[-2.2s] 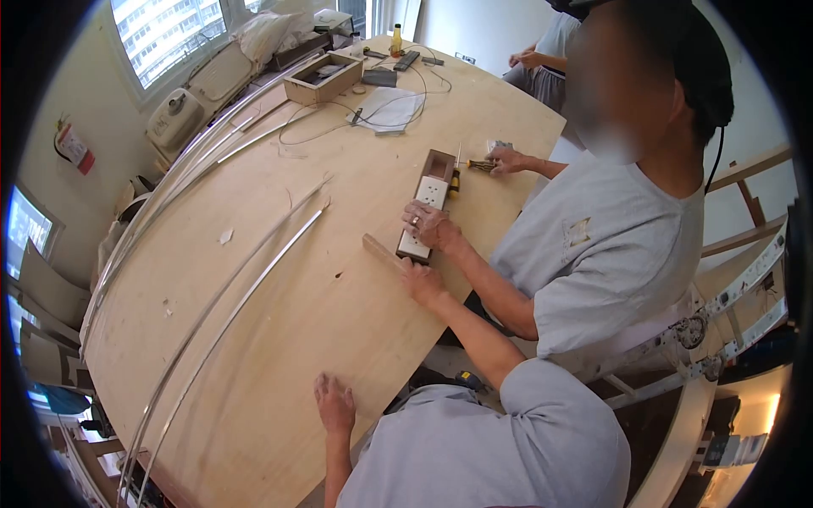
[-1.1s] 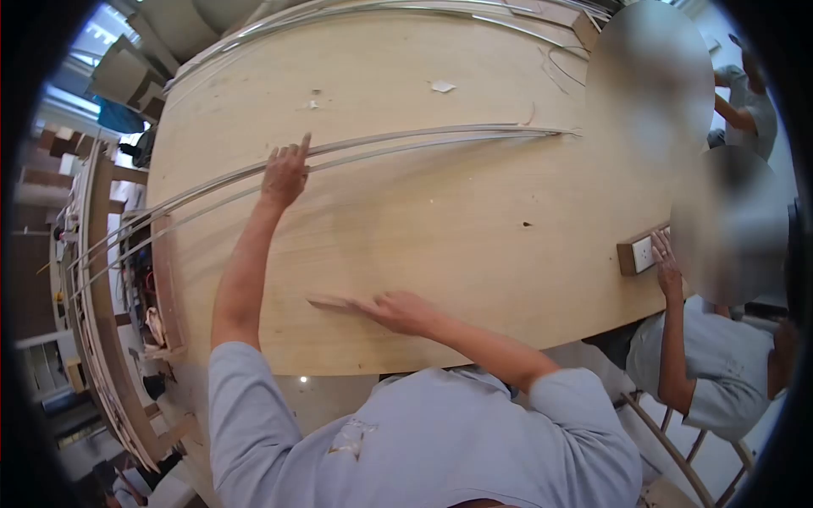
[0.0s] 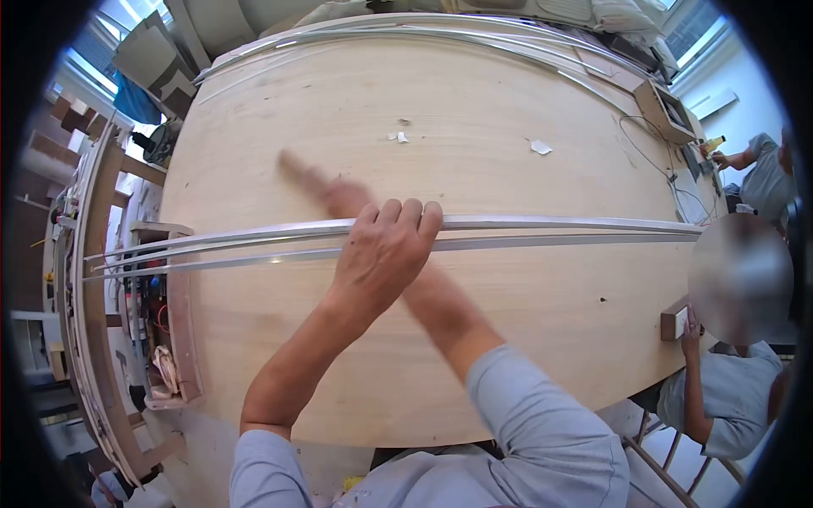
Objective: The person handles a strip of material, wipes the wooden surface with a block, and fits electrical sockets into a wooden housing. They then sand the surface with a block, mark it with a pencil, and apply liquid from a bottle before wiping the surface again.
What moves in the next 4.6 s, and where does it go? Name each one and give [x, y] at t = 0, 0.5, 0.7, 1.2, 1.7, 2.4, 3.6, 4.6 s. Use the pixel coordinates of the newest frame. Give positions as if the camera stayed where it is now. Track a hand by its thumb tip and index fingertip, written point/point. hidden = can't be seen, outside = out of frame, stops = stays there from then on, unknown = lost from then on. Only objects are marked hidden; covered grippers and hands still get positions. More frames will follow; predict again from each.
wooden block: [309, 178] [539, 151] [560, 180] [595, 238] [661, 301] [279, 211] [187, 154] [513, 118]
pair of long aluminium strips: [387, 232] [321, 266] [338, 258] [406, 241] [395, 240] [203, 272] stops
left hand: [415, 231]/[428, 211] [421, 242]/[425, 230] [421, 238]/[420, 232] [413, 252]/[426, 239] [412, 258]/[425, 245] [349, 358]/[346, 338] [257, 342]/[257, 336] [267, 354]/[264, 345]
right hand: [336, 201]/[327, 191] [528, 201]/[531, 193] [315, 377]/[308, 359] [576, 283]/[579, 283] [645, 331]/[653, 318] [305, 218]/[300, 191] [211, 150]/[194, 141] [504, 137]/[504, 109]

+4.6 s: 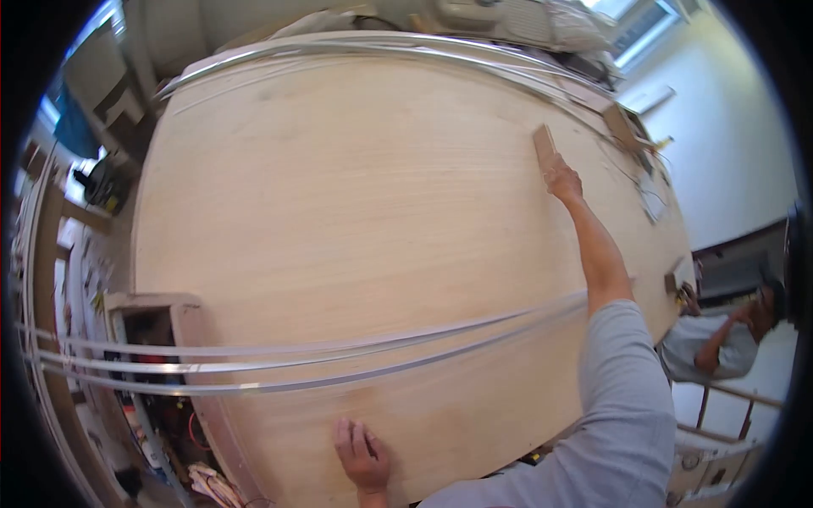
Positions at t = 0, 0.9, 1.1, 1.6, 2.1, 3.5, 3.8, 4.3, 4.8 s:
wooden block: [547, 152] [618, 177] [552, 155] [613, 170] [638, 205] [639, 233] [649, 246] [645, 251] [649, 283]
thin black wire: [636, 182] [636, 182] [636, 182] [637, 185] [674, 229] stops
left hand: [366, 437]/[358, 428] [523, 376]/[503, 372] [534, 363]/[518, 360] [538, 360]/[525, 355] [530, 365]/[523, 359] [635, 321]/[636, 310] stops
right hand: [540, 170]/[539, 143] [620, 197]/[619, 184] [577, 175]/[584, 153] [623, 185]/[624, 178] [651, 228]/[653, 211] [654, 255]/[656, 243] [659, 269]/[663, 256] [654, 277]/[660, 262] [657, 312]/[662, 294]

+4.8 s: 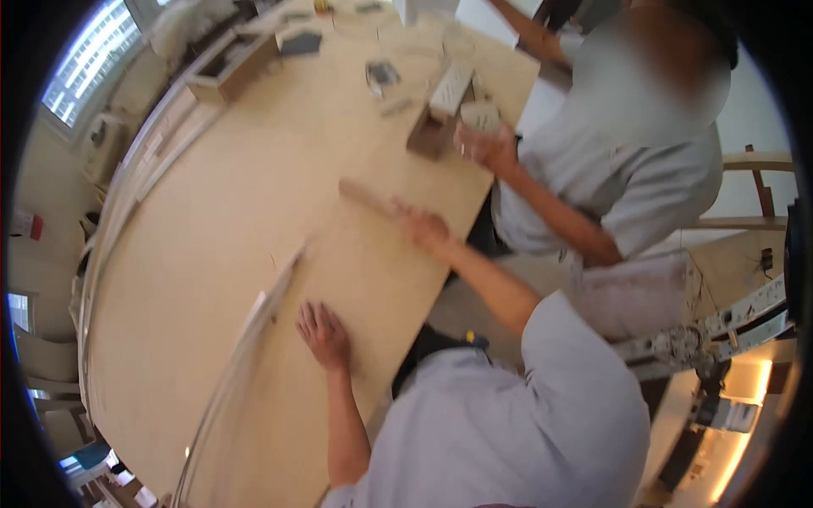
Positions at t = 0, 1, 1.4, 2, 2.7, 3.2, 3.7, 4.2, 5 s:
wooden block: [370, 199] [383, 227] [295, 193] [290, 137] stops
open wooden box: [232, 66] [232, 66] [232, 66] [232, 66] [232, 66] [232, 66] [232, 66] [232, 66] [266, 65]
small dark sandpaper piece: [381, 74] [381, 74] [381, 74] [380, 67] [278, 60] [278, 60] [278, 60] [224, 15] [313, 480]
stack of dark sandpaper sheets: [300, 43] [300, 43] [300, 43] [300, 43] [299, 53] [302, 39] [317, 397] stops
left hand: [331, 315]/[319, 304] [333, 322]/[321, 311] [343, 283]/[331, 277] [339, 278]/[326, 268] [343, 282]/[328, 276] [341, 283]/[328, 279] [341, 281]/[326, 275] stops
right hand: [410, 225]/[394, 198] [430, 246]/[413, 221] [337, 193]/[317, 174] [380, 74]/[368, 57] [298, 51]/[305, 29] [301, 29]/[301, 19] [256, 54]/[248, 53] [236, 26]/[228, 24] [280, 45]/[276, 40]

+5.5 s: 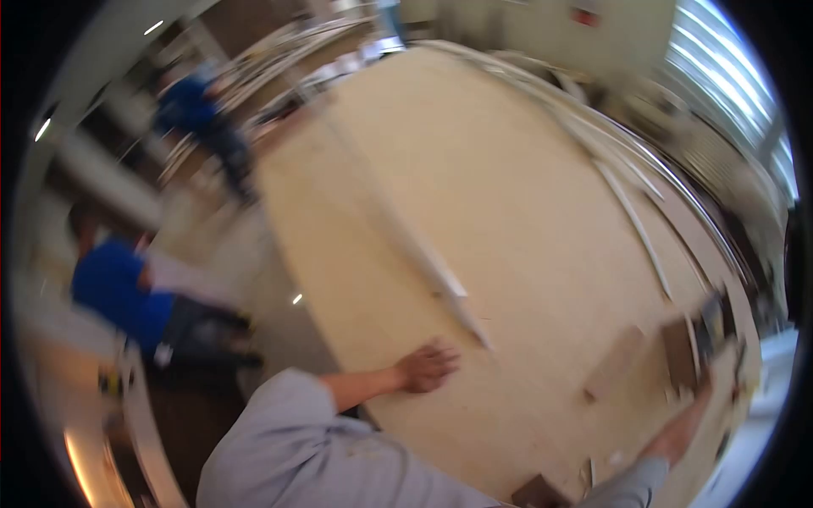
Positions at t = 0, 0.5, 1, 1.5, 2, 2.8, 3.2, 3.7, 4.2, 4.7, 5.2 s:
open wooden box: [701, 340] [697, 337] [505, 298] [245, 308] [236, 306] [242, 211] [231, 188] [228, 190] [222, 202] [213, 195] [256, 166]
left hand: [443, 378]/[455, 367] [444, 379]/[453, 368] [369, 379]/[374, 370] [247, 397]/[249, 396] [285, 437]/[290, 444] [215, 318]/[218, 321] [188, 232]/[191, 235] [192, 248]/[193, 253] [188, 245]/[190, 247] [201, 219]/[203, 222] [196, 215]/[197, 218]
right hand: [703, 353]/[693, 352] [704, 374]/[703, 377] [513, 375]/[530, 369] [242, 313]/[246, 312] [238, 292]/[242, 288] [241, 209]/[244, 209] [227, 185]/[231, 184] [225, 181]/[232, 176] [222, 191]/[226, 188] [212, 176]/[216, 174] [255, 157]/[260, 154]

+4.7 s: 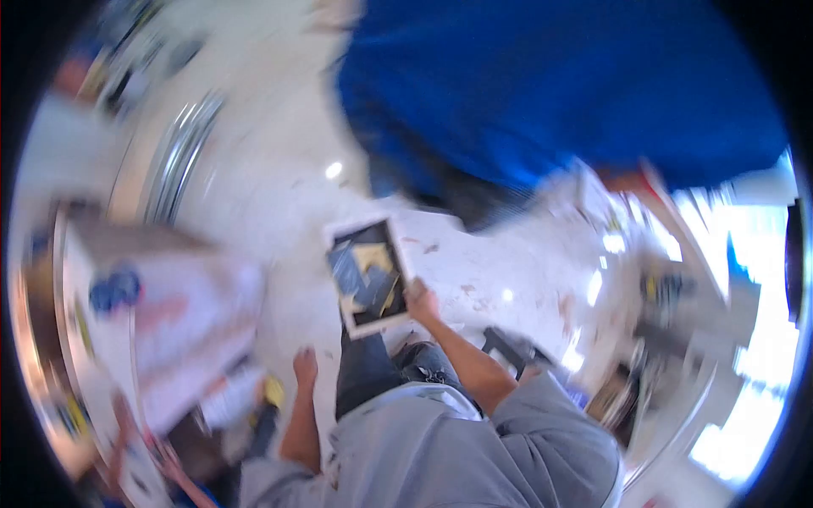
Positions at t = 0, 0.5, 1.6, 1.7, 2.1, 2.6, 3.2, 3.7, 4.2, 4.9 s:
open wooden box: [368, 274] [476, 333] [426, 85] [426, 85] [426, 85] hidden hidden hidden hidden hidden
left hand: [312, 348]/[310, 349] [305, 332]/[303, 333] [307, 301]/[304, 304] [315, 298]/[312, 301] [363, 308]/[359, 303] [440, 468]/[442, 461] outside outside outside outside
right hand: [408, 290]/[419, 278] [492, 361]/[501, 358] [458, 160]/[458, 164] [456, 215]/[456, 220] [451, 414]/[452, 409] [369, 471]/[368, 467] [306, 500]/[305, 496] outside outside outside

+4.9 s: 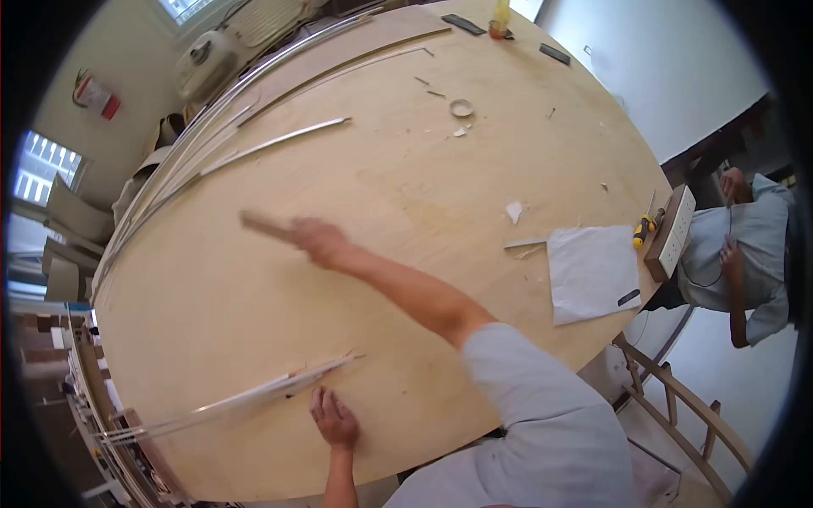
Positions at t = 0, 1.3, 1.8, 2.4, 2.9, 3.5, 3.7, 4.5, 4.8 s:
wooden block: [274, 229] [422, 58] [307, 100] [168, 247] [403, 70] [534, 119] [489, 154] [496, 387] [597, 285]
white paper sheet: [593, 272] [593, 272] [593, 272] [593, 272] [593, 272] [593, 272] [606, 266] [623, 292] [643, 274]
single long aluminium strip: [197, 178] [197, 178] [196, 159] [212, 149] stops
left hand: [337, 405]/[329, 393] [341, 404]/[329, 389] [340, 406]/[327, 391] [340, 402]/[327, 389] [337, 404]/[326, 389] [340, 407]/[331, 391] [341, 408]/[332, 392] [343, 410]/[334, 396] [388, 405]/[380, 392]
right hand: [312, 241]/[299, 226] [428, 89]/[427, 83] [315, 114]/[301, 99] [178, 247]/[171, 242] [391, 86]/[393, 85] [539, 142]/[535, 116] [512, 198]/[499, 171] [523, 392]/[514, 380] [603, 309]/[602, 289]

